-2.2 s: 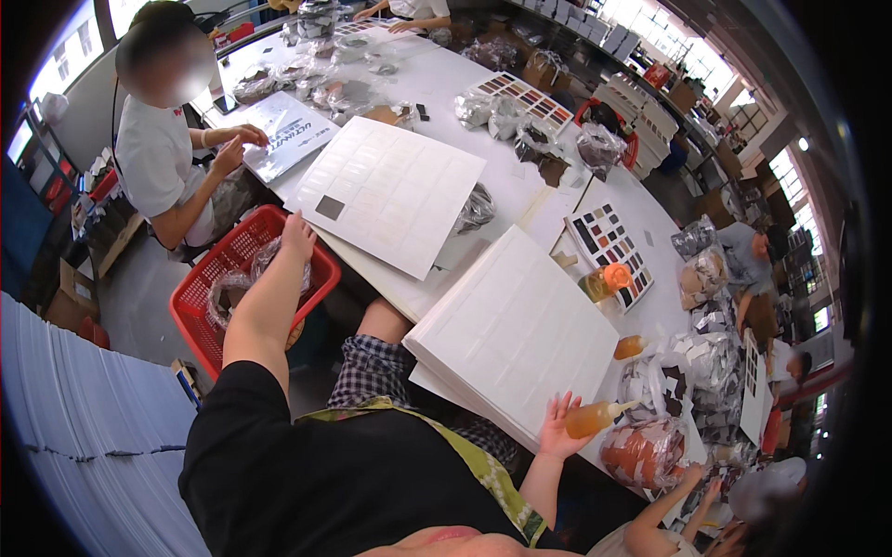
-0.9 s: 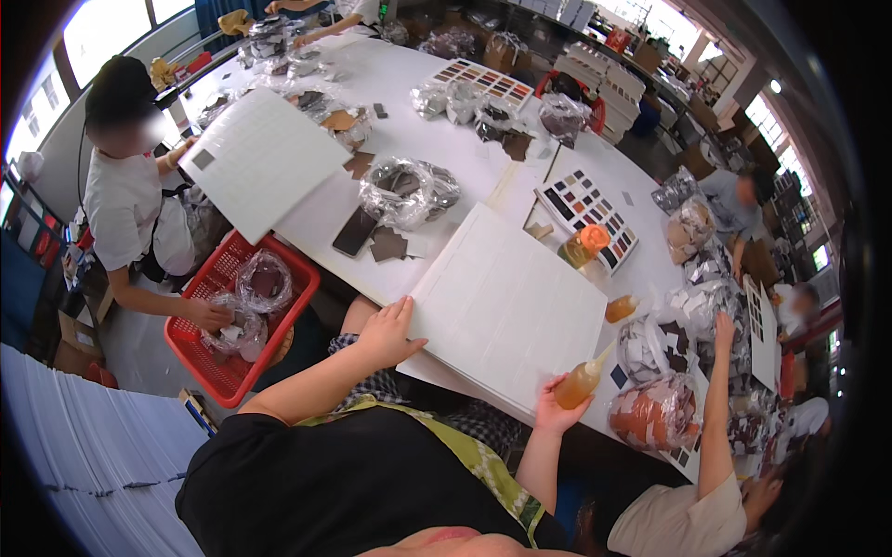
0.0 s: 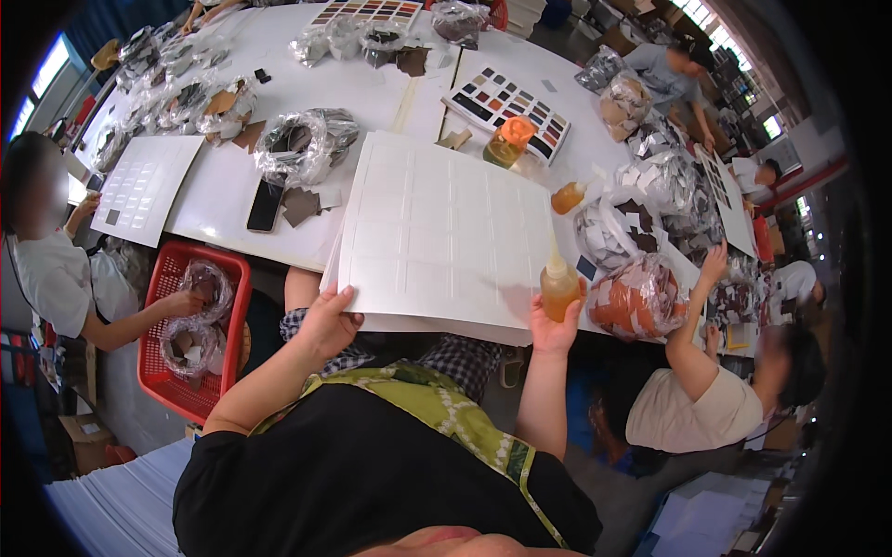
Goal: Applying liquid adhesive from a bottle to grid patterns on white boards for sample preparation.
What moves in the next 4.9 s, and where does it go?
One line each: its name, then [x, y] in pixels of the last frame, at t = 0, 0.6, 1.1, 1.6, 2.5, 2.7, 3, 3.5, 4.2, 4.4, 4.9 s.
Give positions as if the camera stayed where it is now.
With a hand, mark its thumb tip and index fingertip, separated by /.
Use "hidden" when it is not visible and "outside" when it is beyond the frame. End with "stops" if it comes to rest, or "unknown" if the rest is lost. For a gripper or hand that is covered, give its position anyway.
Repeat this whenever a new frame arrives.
glue squeeze bottle with amber liquid: [559, 288] [487, 249] [479, 245] [471, 250] [464, 266] [489, 268] [489, 250] [479, 235] [525, 365] [521, 366] [505, 365]
white grid board: [449, 234] [483, 266] [486, 268] [483, 267] [480, 266] [482, 264] stops
dark brown rectangular swatch: hidden hidden hidden hidden hidden hidden hidden hidden [289, 203] [315, 234] [395, 292]
left hand: [352, 289]/[356, 276] [426, 351]/[434, 357] [432, 354]/[436, 366] [430, 357]/[434, 367] [430, 357]/[437, 366] [426, 350]/[433, 360] [407, 330]/[416, 342] [293, 222]/[287, 206] [280, 211]/[277, 206] [304, 238]/[302, 222] [379, 290]/[391, 279]
right hand: [577, 303]/[579, 279] [481, 260]/[507, 244] [476, 250]/[498, 241] [466, 258]/[488, 247] [465, 274]/[486, 264] [507, 272]/[513, 267] [509, 252]/[488, 242] [502, 244]/[487, 229] [513, 377]/[544, 372] [510, 375]/[541, 370] [496, 378]/[529, 370]

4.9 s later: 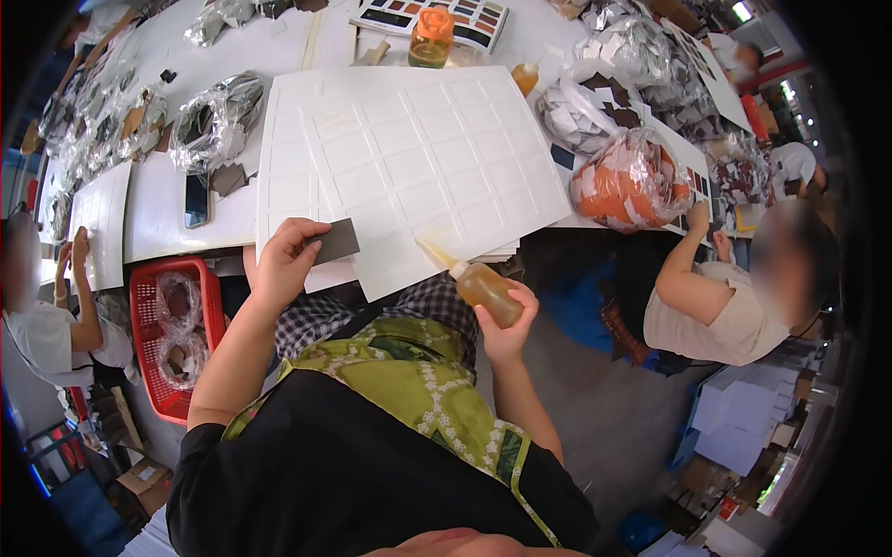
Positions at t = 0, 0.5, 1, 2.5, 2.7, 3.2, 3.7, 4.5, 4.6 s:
glue squeeze bottle with amber liquid: [486, 291] [488, 303] [525, 287] [510, 282] [510, 282] [505, 293] [481, 318] [476, 304] [471, 304]
dark brown rectangular swatch: [334, 241] [372, 237] [416, 235] [435, 229] [438, 230] [434, 234] [449, 234] stops
left hand: [317, 245]/[325, 229] [355, 238]/[368, 227] [404, 241]/[417, 230] [446, 299]/[446, 240] [450, 298]/[450, 238] [369, 298]/[371, 298] [387, 288]/[400, 285] stops
right hand: [480, 307]/[515, 292] [482, 316]/[515, 302] [538, 297]/[526, 275] [528, 292]/[517, 271] [529, 291]/[517, 270] [514, 307]/[527, 288] [472, 333]/[505, 321] [464, 320]/[501, 308] [459, 319]/[491, 309]

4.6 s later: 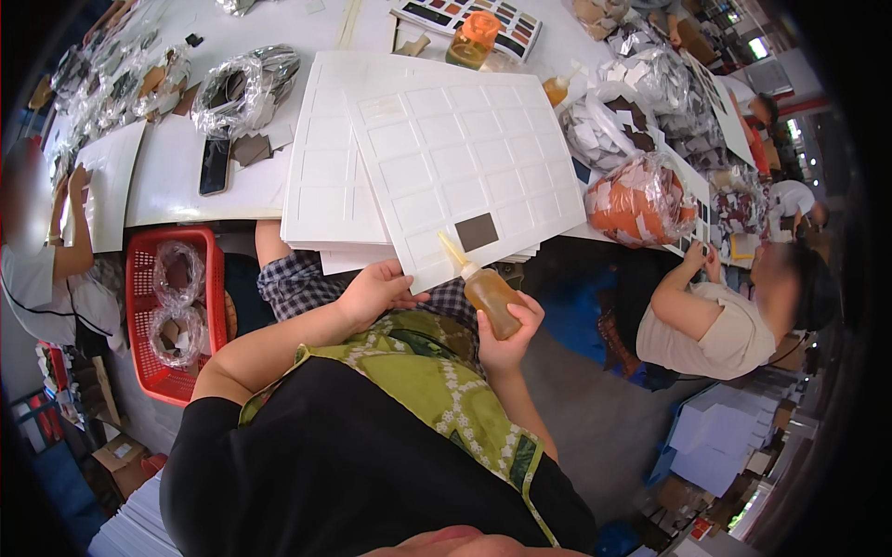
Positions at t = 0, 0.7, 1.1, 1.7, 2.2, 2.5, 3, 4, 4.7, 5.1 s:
glue squeeze bottle with amber liquid: [492, 299] [495, 298] [488, 276] [466, 264] [466, 239] [461, 226] [450, 201] [477, 144] [505, 175] [507, 188]
right hand: [479, 313]/[513, 305] [491, 314]/[516, 295] [479, 290]/[510, 280] [463, 276]/[494, 260] [460, 252]/[492, 237] [454, 239]/[484, 222] [445, 212]/[475, 196] [473, 152]/[500, 140] [498, 182]/[526, 174] [497, 196]/[523, 187]

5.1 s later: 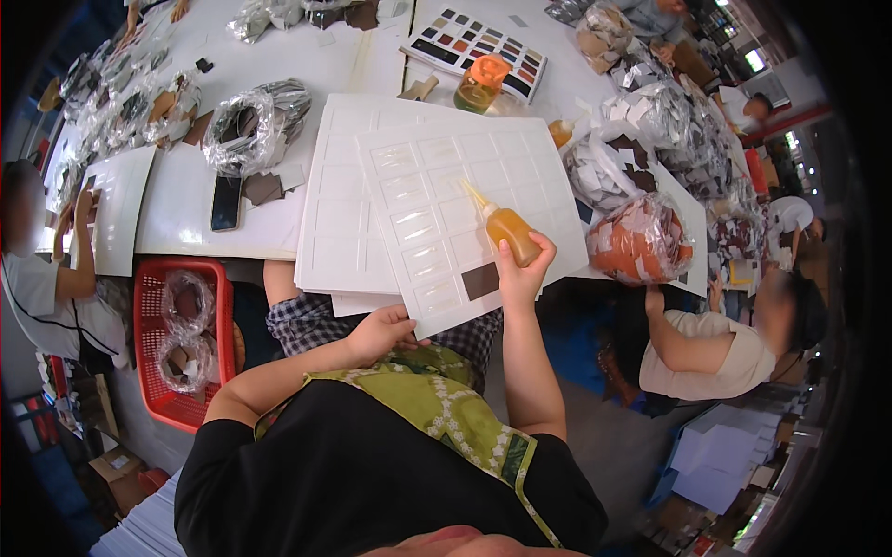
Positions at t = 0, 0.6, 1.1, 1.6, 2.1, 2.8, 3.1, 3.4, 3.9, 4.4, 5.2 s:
glue squeeze bottle with amber liquid: [510, 235] [508, 261] [500, 276] [506, 301] [515, 308] [539, 327] [546, 313] [553, 319] [522, 314] [554, 308] [545, 280]
white grid board: [471, 219] [469, 221] [469, 224] [469, 221] [470, 217] [470, 215] [469, 215] [460, 218] [426, 212] stops
dark brown rectangular swatch: [481, 280] [476, 281] [472, 283] [469, 278] [468, 273] [462, 272] [461, 273] [446, 276] [407, 279] stops
left hand: [413, 322]/[427, 321] [410, 321]/[423, 321] [408, 320]/[422, 321] [405, 317]/[418, 319] [393, 308]/[406, 307] [383, 304]/[396, 303] [383, 305]/[396, 304] [364, 305]/[377, 303] [330, 322]/[341, 317] [326, 312]/[341, 304] [328, 314]/[344, 306]
right hand: [501, 243]/[526, 234] [499, 270]/[528, 262] [496, 288]/[523, 278] [499, 311]/[528, 302] [527, 317]/[537, 307] [532, 335]/[559, 329] [538, 320]/[564, 317] [562, 328]/[570, 322] [537, 322]/[544, 313] [545, 319]/[573, 316] [543, 289]/[563, 282]

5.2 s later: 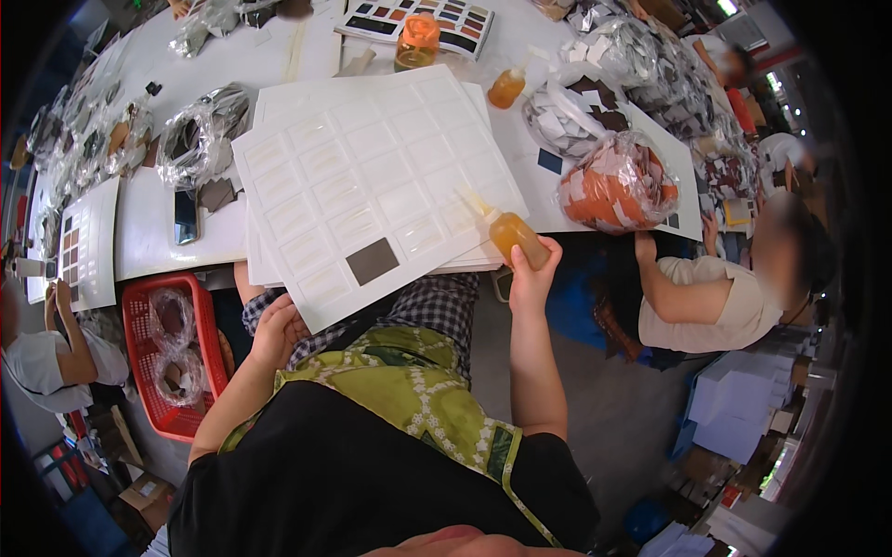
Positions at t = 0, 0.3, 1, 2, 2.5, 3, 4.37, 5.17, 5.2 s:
glue squeeze bottle with amber liquid: [516, 240] [505, 241] [500, 245] [476, 224] [469, 204] [463, 182] [424, 152] stops
dark brown rectangular swatch: [372, 260] [374, 261] [390, 261] [399, 260] [404, 258] [408, 257] stops
left hand: [292, 307]/[308, 296] [292, 308]/[308, 297] [310, 314]/[323, 307] [317, 316]/[333, 313] [320, 316]/[336, 310] [321, 316]/[338, 308] [321, 316]/[338, 304] [336, 322]/[341, 300] [338, 324]/[340, 298]
right hand: [514, 249]/[537, 239] [502, 249]/[529, 237] [497, 254]/[522, 241] [471, 236]/[496, 222] [460, 217]/[489, 201] [459, 191]/[484, 179] [424, 159]/[448, 141] [437, 148]/[451, 135] [443, 148]/[448, 136]

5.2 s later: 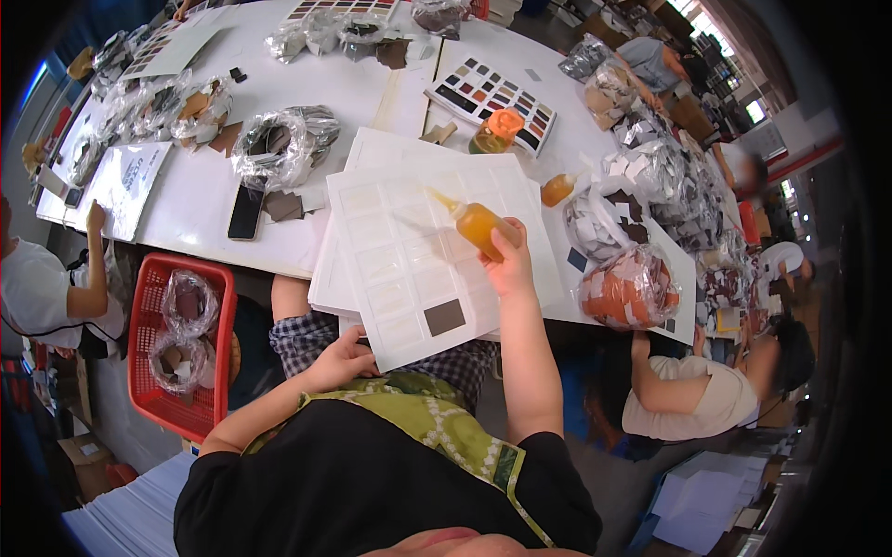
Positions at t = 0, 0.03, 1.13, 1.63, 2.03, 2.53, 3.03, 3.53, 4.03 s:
glue squeeze bottle with amber liquid: [484, 228] [489, 231] [521, 254] [510, 254] [509, 254] [505, 255] [503, 256] [501, 255] [494, 251]
white grid board: [435, 255] [434, 256] [188, 165] [179, 209] stops
dark brown rectangular swatch: [445, 317] [443, 317] [184, 192] [181, 246] stops
left hand: [374, 358]/[380, 340] [375, 360]/[380, 338] [121, 227]/[124, 204] [152, 277]/[156, 281] [332, 340]/[318, 310] [327, 340]/[317, 312] [325, 337]/[312, 308] [286, 251]/[289, 238] [311, 213]/[308, 208]
right hand: [501, 231]/[513, 223] [508, 233]/[511, 224] [538, 260]/[508, 245] [526, 260]/[504, 243] [522, 257]/[500, 241] [524, 259]/[495, 245] [522, 260]/[493, 247] stops

